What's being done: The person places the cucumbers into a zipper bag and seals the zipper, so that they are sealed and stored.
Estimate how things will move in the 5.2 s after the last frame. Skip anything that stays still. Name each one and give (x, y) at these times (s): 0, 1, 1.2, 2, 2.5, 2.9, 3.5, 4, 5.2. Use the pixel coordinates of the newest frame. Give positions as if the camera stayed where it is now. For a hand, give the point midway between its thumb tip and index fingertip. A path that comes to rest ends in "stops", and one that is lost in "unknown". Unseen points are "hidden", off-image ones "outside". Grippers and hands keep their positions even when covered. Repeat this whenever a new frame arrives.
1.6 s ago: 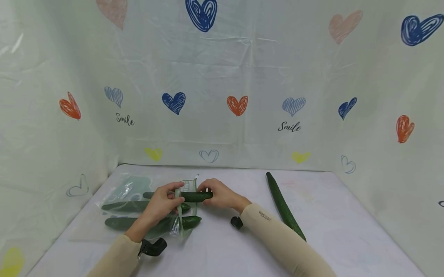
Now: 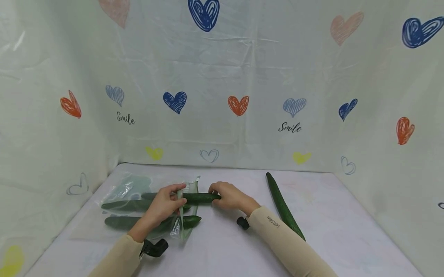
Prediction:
green cucumber: (182, 198) (151, 196) (153, 196) (148, 196) stops
green cucumber: (282, 207) (282, 207) (282, 207) (282, 207) (282, 207) (282, 207) (282, 207) (292, 213) (264, 200)
right hand: (208, 200) (181, 200) (186, 202) (185, 203) (208, 199) (249, 204) (275, 206) (280, 211) (267, 210)

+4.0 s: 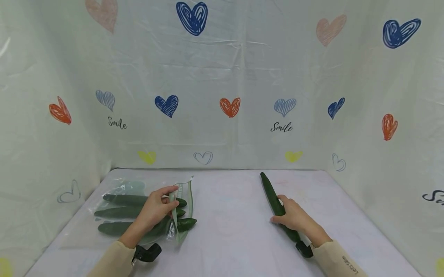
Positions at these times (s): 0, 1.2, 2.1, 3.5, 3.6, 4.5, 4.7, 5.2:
green cucumber: (278, 209) (250, 197) (205, 203) (176, 191) (177, 191) (183, 195) (182, 195) (164, 192)
right hand: (274, 210) (261, 209) (221, 213) (192, 197) (193, 197) (208, 202) (206, 199) (190, 197)

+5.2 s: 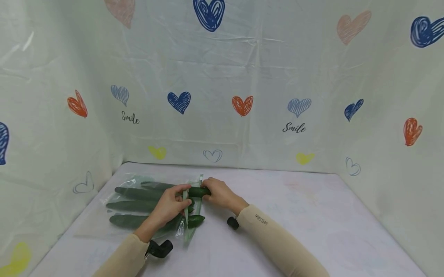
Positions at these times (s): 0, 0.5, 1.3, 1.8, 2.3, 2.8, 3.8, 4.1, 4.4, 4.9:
green cucumber: (176, 189) (177, 190) (171, 188) (165, 187) (160, 187) stops
green cucumber: (157, 222) (157, 222) (157, 222) (157, 222) (157, 222) (157, 222) (155, 223) (150, 225) (146, 225) (143, 225)
right hand: (199, 194) (206, 198) (200, 195) (191, 194) (188, 193) (186, 197) (195, 222) (191, 221) (187, 223) (183, 224)

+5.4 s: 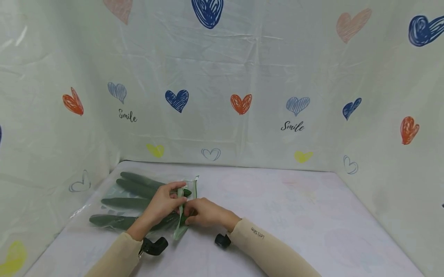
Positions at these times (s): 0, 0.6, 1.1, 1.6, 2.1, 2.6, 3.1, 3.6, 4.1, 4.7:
left hand: (183, 193) (182, 192) (182, 192) (182, 192) (181, 191) (182, 192) (183, 189) (185, 175) (191, 176) (192, 179)
right hand: (182, 223) (179, 223) (178, 223) (178, 222) (178, 222) (191, 213) (197, 185) (193, 180) stops

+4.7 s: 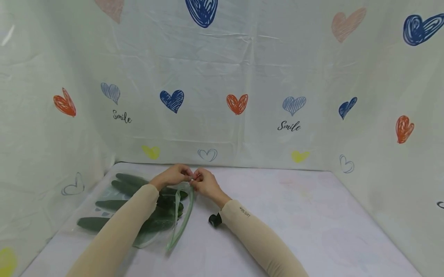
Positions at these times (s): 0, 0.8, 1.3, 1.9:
left hand: (188, 180) (183, 175) (183, 169) (182, 168)
right hand: (189, 183) (185, 196) (180, 222) (174, 247)

